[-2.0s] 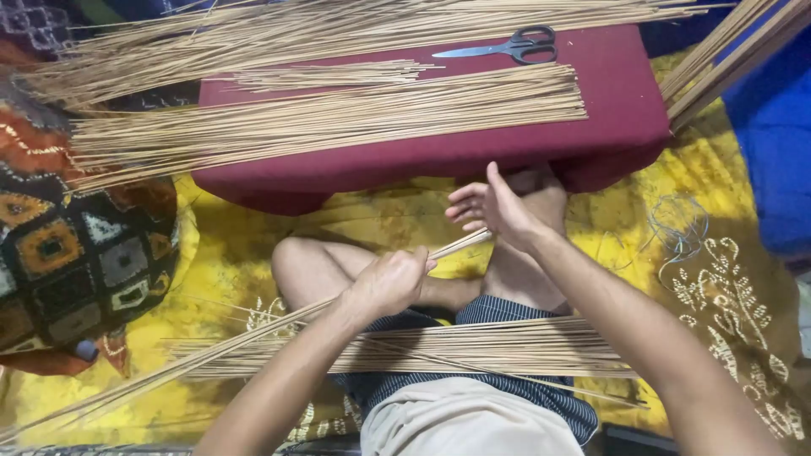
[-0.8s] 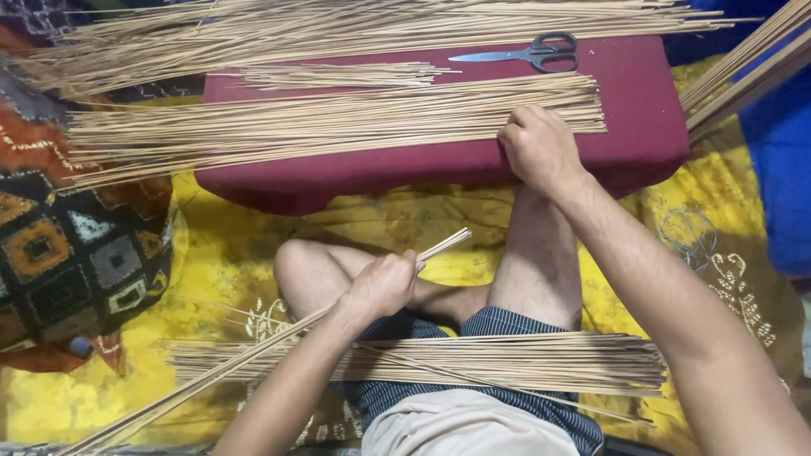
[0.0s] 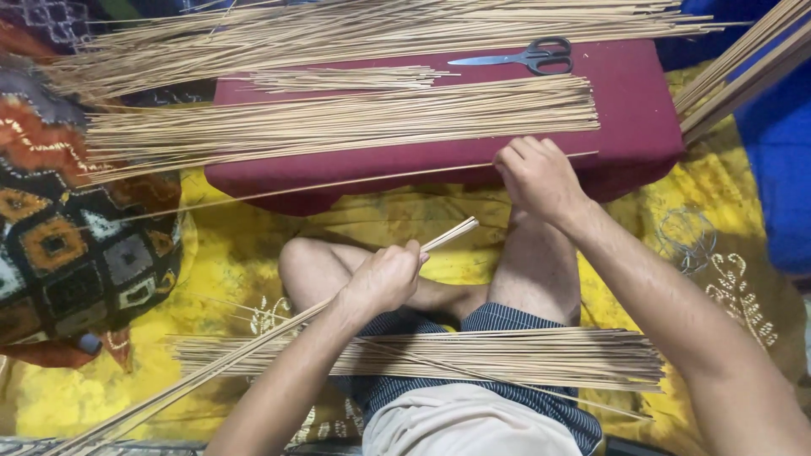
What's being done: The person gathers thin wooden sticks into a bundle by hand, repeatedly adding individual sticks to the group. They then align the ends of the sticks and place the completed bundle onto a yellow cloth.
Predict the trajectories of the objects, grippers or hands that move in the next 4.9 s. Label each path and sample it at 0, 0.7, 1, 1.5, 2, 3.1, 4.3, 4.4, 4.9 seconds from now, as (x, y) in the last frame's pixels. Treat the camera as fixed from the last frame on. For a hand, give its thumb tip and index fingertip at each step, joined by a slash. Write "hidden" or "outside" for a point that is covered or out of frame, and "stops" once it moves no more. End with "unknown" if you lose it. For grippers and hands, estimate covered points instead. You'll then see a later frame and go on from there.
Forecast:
bundle of thin wooden sticks: (272, 334) (292, 325) (306, 336) (327, 339) (347, 336) (372, 336) (263, 333) (272, 344) (256, 314)
single thin wooden stick: (349, 250) (344, 322) (348, 323) (343, 332) (368, 345) hidden hidden hidden hidden
left hand: (421, 261)/(408, 265) (409, 238)/(397, 240) (413, 263)/(405, 266) (408, 272)/(400, 291) (426, 258)/(423, 278) (430, 264)/(428, 283) (439, 270)/(426, 264) (447, 272)/(425, 274) (444, 260)/(431, 261)
right hand: (501, 167)/(506, 163) (454, 255)/(459, 252) (446, 259)/(450, 256) (498, 222)/(495, 219) (465, 226)/(474, 209) (461, 229)/(472, 211) (480, 253)/(492, 249) (471, 237)/(489, 242) (481, 262)/(494, 249)

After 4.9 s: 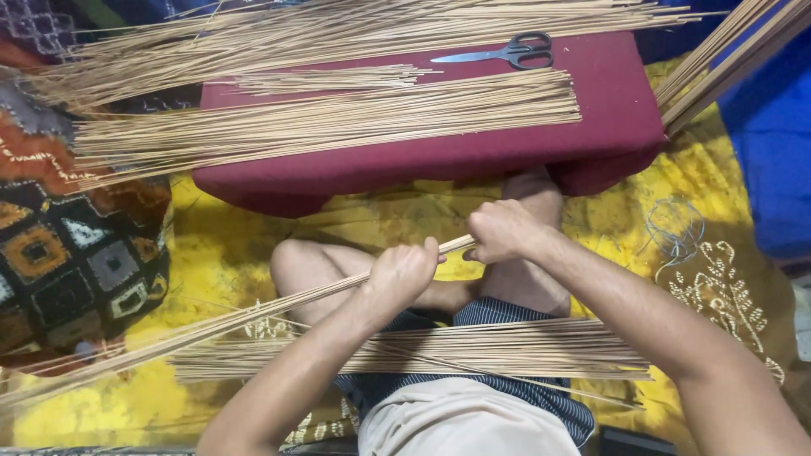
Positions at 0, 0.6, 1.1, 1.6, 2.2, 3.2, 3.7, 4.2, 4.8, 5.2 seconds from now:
bundle of thin wooden sticks: (251, 313) (251, 330) (259, 324) (250, 304) (248, 298) (251, 304) (251, 302) (254, 312) (269, 317) (264, 323)
left hand: (437, 257)/(424, 257) (437, 257)/(420, 263) (438, 257)/(418, 263) (433, 249)/(421, 251) (418, 247)/(418, 253) (427, 263)/(415, 252) (428, 255)/(412, 251) (429, 257)/(415, 258) (423, 258)/(413, 257) (417, 259)/(406, 259)
right hand: (475, 257)/(487, 244) (460, 228)/(476, 227) (468, 243)/(476, 238) (469, 246)/(481, 244) (472, 253)/(483, 239) (468, 244)/(480, 242) (472, 250)/(482, 240) (464, 228)/(477, 227) (534, 133)/(491, 166) (471, 170)/(477, 166)

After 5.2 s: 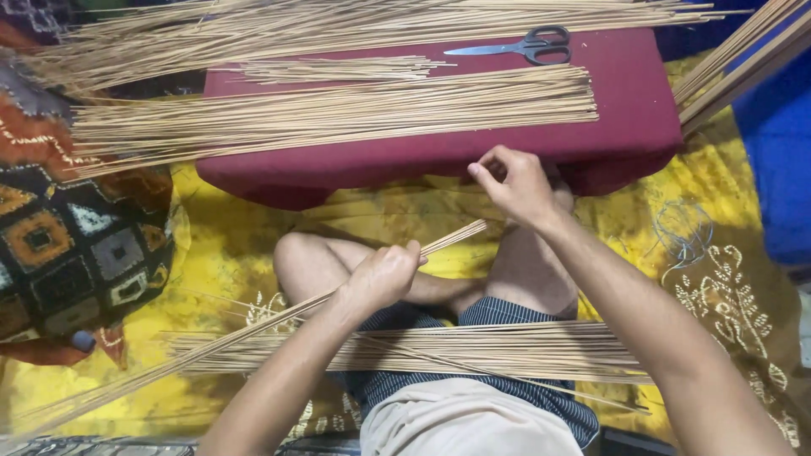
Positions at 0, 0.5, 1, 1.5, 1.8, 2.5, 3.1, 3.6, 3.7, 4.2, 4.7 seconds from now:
bundle of thin wooden sticks: (264, 326) (262, 334) (265, 335) (262, 334) (271, 321) (323, 336) (356, 328) (366, 334) stops
single thin wooden stick: hidden hidden (335, 147) (350, 151) (327, 186) (333, 323) (362, 341) hidden hidden hidden hidden
left hand: (419, 262)/(407, 262) (413, 269)/(402, 268) (412, 270)/(404, 268) (411, 269)/(401, 268) (408, 245)/(394, 240) (418, 268)/(407, 280) (419, 261)/(416, 285) (422, 257)/(422, 279) (424, 257)/(423, 279) (428, 263)/(423, 284) (429, 262)/(425, 284)
right hand: (474, 173)/(480, 169) (515, 136)/(515, 135) (514, 128)/(520, 127) (530, 138)/(526, 124) (504, 183)/(500, 173) (453, 260)/(451, 258) (462, 227)/(468, 205) (453, 230)/(464, 200) (453, 230)/(465, 201) (453, 230)/(467, 202) (456, 233)/(470, 207)

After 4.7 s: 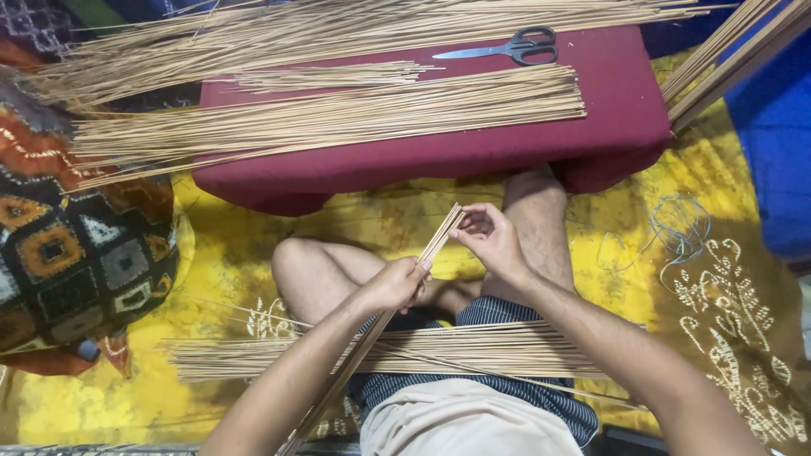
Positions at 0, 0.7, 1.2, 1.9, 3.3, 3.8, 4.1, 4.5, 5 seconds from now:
bundle of thin wooden sticks: (367, 336) (372, 336) (377, 338) (287, 350) (275, 328) (256, 309) (261, 317) (253, 305) (256, 323)
left hand: (426, 264)/(423, 285) (431, 265)/(429, 284) (433, 266)/(431, 285) (441, 284)/(425, 294) (436, 284)/(414, 288) (433, 278)/(411, 272) (437, 271)/(413, 268) (439, 263)/(419, 258) (437, 261)/(419, 270)
right hand: (452, 234)/(466, 207) (464, 221)/(473, 209) (468, 219)/(474, 204) (524, 161)/(475, 180) (531, 172)/(475, 191) (465, 293)/(467, 254) (472, 252)/(486, 250) (470, 258)/(488, 250) (460, 234)/(474, 234)

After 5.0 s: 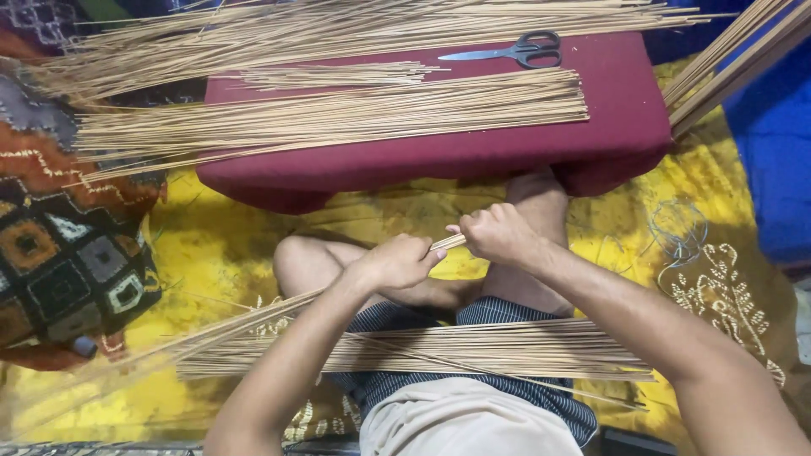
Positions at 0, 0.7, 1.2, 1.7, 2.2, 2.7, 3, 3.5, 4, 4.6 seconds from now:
single thin wooden stick: hidden hidden hidden hidden hidden hidden hidden (330, 141) (338, 143) (290, 230)
left hand: (439, 257)/(421, 266) (440, 253)/(420, 265) (437, 262)/(419, 260) (418, 255)/(406, 255) (435, 262)/(422, 264) (405, 260)/(393, 262) (407, 262)/(393, 264) (407, 267)/(394, 267) (411, 263)/(398, 262) (421, 244)/(406, 243)
right hand: (461, 230)/(475, 231) (470, 243)/(478, 236) (466, 251)/(480, 245) (540, 141)/(496, 172) (497, 164)/(445, 203) (516, 126)/(516, 120) (517, 126)/(519, 122) (517, 123)/(522, 121) (525, 132)/(526, 126) (496, 208)/(491, 198)

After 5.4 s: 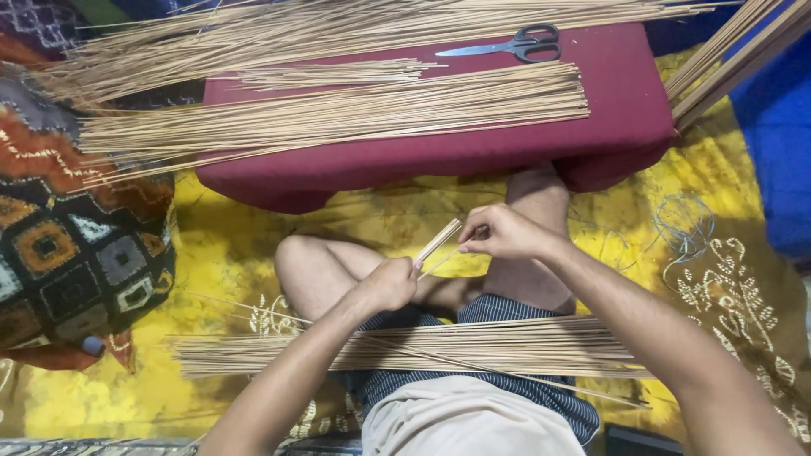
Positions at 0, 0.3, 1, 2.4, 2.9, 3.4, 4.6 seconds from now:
bundle of thin wooden sticks: (323, 336) (346, 335) (356, 335) (250, 311) (258, 332) (249, 308) (251, 324)
single thin wooden stick: (336, 332) (356, 337) hidden hidden hidden hidden hidden
left hand: (418, 277)/(408, 287) (419, 263)/(412, 282) (420, 257)/(417, 281) (436, 266)/(419, 263) (444, 259)/(420, 267) (436, 262)/(423, 257) (434, 262)/(421, 275)
right hand: (467, 254)/(463, 245) (464, 232)/(466, 210) (451, 234)/(465, 199) (471, 261)/(484, 254) (467, 244)/(473, 239) (468, 261)/(479, 257) (465, 250)/(470, 244)

